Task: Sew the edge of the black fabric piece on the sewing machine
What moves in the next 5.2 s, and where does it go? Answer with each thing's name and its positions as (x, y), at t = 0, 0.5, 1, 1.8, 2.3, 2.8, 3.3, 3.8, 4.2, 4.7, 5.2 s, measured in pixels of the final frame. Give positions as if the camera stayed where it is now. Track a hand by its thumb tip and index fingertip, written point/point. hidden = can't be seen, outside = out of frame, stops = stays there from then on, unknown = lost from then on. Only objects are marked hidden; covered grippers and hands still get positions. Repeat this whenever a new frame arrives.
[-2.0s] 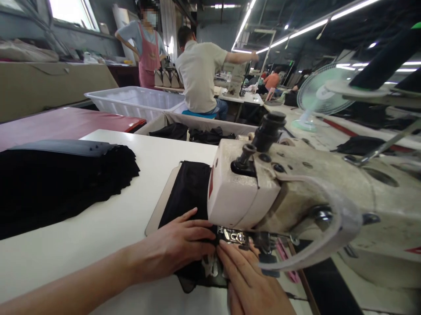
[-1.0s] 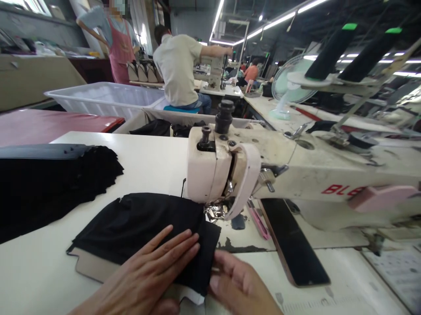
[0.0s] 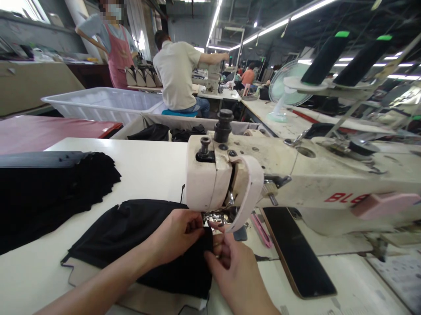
black fabric piece with beige trim: (143, 248) (141, 248) (142, 245) (141, 236) (135, 241) (140, 223) (137, 225) (137, 225) (134, 224) (133, 227) (139, 218)
left hand: (200, 232)/(202, 234) (196, 228)/(200, 231) (201, 222)/(202, 223) (195, 255)/(204, 260) (199, 262)/(206, 254) (199, 233)/(209, 234) (203, 233)/(210, 240) stops
right hand: (207, 259)/(206, 230) (218, 265)/(201, 239) (214, 260)/(200, 233) (225, 260)/(213, 257) (207, 298)/(201, 262) (215, 274)/(203, 237) (212, 275)/(202, 238) (220, 273)/(202, 240) (219, 269)/(202, 239) (227, 265)/(209, 237) (225, 259)/(208, 233)

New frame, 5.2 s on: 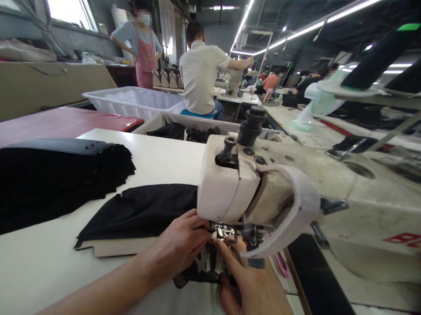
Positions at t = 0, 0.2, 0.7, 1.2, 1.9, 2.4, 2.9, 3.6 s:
black fabric piece with beige trim: (146, 215) (146, 216) (144, 216) (139, 217) (143, 213) (143, 211) (62, 277) outside
right hand: (232, 279)/(215, 244) (233, 277)/(216, 246) (234, 277)/(213, 243) (232, 273)/(215, 237) (233, 272)/(216, 244) (230, 276)/(216, 241) (210, 293)/(201, 257) (189, 305)/(191, 274)

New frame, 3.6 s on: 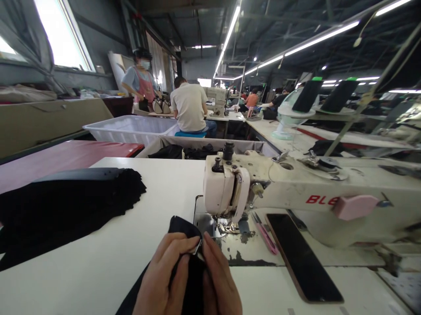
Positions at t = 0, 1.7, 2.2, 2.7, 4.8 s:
black fabric piece with beige trim: (181, 276) (192, 256) (191, 256) (190, 256) hidden
left hand: (187, 257)/(196, 244) (190, 263)/(205, 242) unknown
right hand: (206, 270)/(205, 242) (217, 269)/(196, 266) unknown

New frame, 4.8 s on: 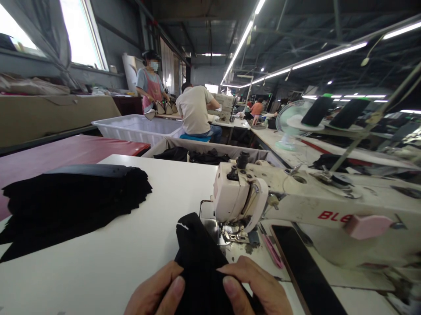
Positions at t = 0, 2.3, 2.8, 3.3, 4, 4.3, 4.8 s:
black fabric piece with beige trim: hidden (183, 230) (184, 218) (156, 259) (154, 261) (166, 263) (191, 265)

